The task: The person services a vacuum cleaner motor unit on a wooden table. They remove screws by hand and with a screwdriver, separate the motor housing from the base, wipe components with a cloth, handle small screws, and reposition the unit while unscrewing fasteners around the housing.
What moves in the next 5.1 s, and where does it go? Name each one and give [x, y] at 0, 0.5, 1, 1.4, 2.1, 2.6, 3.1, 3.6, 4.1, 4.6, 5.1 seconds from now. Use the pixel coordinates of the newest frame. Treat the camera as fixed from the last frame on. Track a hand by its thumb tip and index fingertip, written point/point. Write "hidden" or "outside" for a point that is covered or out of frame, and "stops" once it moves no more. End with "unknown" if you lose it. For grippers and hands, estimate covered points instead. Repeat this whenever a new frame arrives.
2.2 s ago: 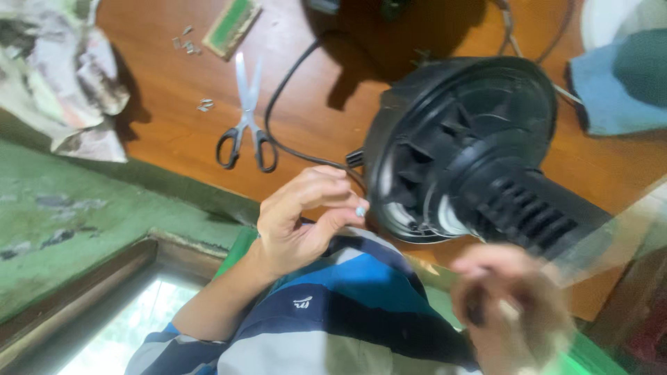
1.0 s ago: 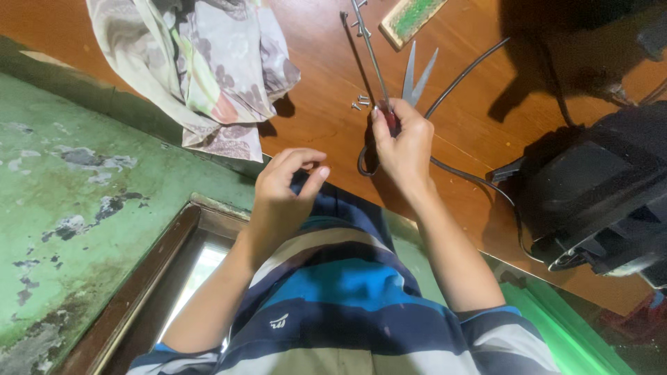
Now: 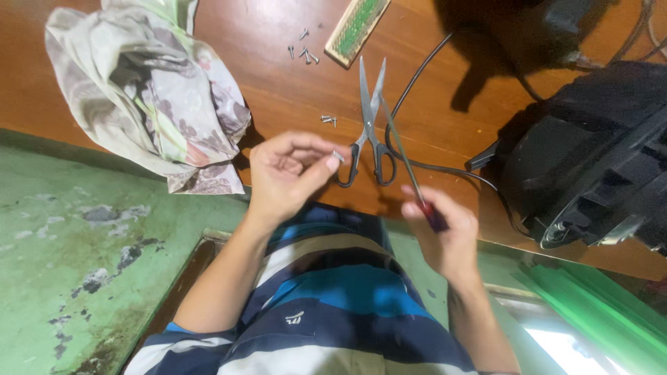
red-handled screwdriver: [410, 169] [468, 182] [516, 219] [555, 230] [576, 214] [556, 212] [552, 216] [563, 211] [617, 241] [652, 311] [648, 310]
small silver screw: [339, 156] [388, 229] [490, 251] [535, 261] [573, 244] [571, 241] [569, 238] [567, 236] [570, 235] [569, 235] [575, 241]
black vacuum motor unit: [610, 161] [610, 161] [610, 161] [610, 161] [610, 161] [610, 161] [610, 161] [600, 173] stops
left hand: [337, 157]/[336, 142] [377, 225]/[381, 198] [504, 278]/[532, 267] [536, 285]/[558, 275] [510, 271]/[517, 265] [513, 272]/[520, 263] [525, 242]/[510, 188] [541, 230]/[505, 171] [559, 237]/[558, 227] [555, 233]/[558, 225] [563, 240]/[572, 237]
right hand: [404, 205]/[407, 187] [435, 243]/[441, 233] [491, 269]/[508, 259] [537, 265]/[544, 257] [562, 245]/[582, 240] [560, 243]/[586, 237] [557, 239]/[578, 240] [555, 235]/[571, 234] [610, 282]/[632, 275] outside [662, 331]/outside

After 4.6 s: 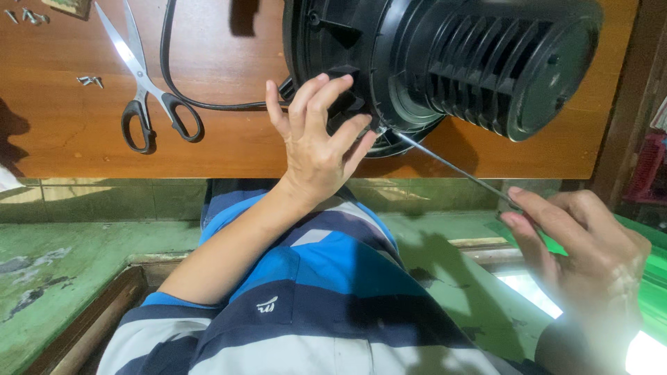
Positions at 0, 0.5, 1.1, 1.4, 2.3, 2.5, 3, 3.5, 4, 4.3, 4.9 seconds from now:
red-handled screwdriver: [485, 185] [479, 185] [486, 182] [486, 192] [484, 185] [481, 189] [469, 185] [469, 172] [469, 173] [468, 183] [464, 183]
black vacuum motor unit: [417, 57] [416, 57] [416, 53] [416, 52] [408, 46] [405, 44] [404, 43] [410, 37] [412, 33] [411, 37] [409, 41]
left hand: [372, 132]/[363, 120] [378, 136]/[373, 127] [382, 136]/[379, 130] [382, 135]/[380, 129] [380, 135]/[381, 124] [379, 135]/[380, 123] [375, 131]/[369, 107] [379, 132]/[369, 122] [379, 129]/[371, 118] [378, 130]/[371, 121] [377, 132]/[368, 128]
right hand: [511, 213]/[515, 194] [499, 204]/[501, 187] [511, 210]/[513, 189] [522, 230]/[530, 211] [495, 201]/[515, 216] [493, 241]/[514, 192] [481, 227]/[497, 209] [509, 257]/[518, 181] [522, 219]/[525, 178] [486, 237]/[500, 190] [504, 225]/[510, 185]

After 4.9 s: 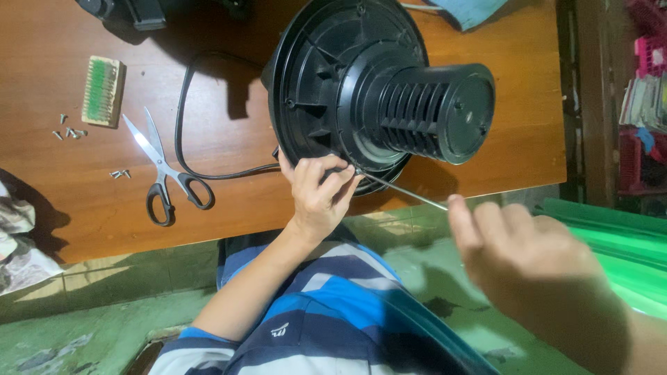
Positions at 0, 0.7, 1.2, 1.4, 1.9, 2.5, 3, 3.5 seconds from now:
red-handled screwdriver: [436, 204] [434, 206] [424, 201] [417, 208] [423, 198] [435, 195] [424, 204] [423, 200]
left hand: [358, 175]/[350, 173] [358, 174]/[350, 173] [355, 166]/[345, 164] [355, 168]/[346, 167] [353, 168]/[344, 158] [350, 171]/[336, 158] [301, 142]/[281, 109] [319, 148]/[282, 120]
right hand: [476, 233]/[472, 199] [480, 242]/[463, 201] [483, 245]/[450, 202] [465, 247]/[435, 209] [463, 253]/[454, 202] [449, 224]/[455, 199] [470, 247]/[442, 201] [467, 250]/[442, 205]

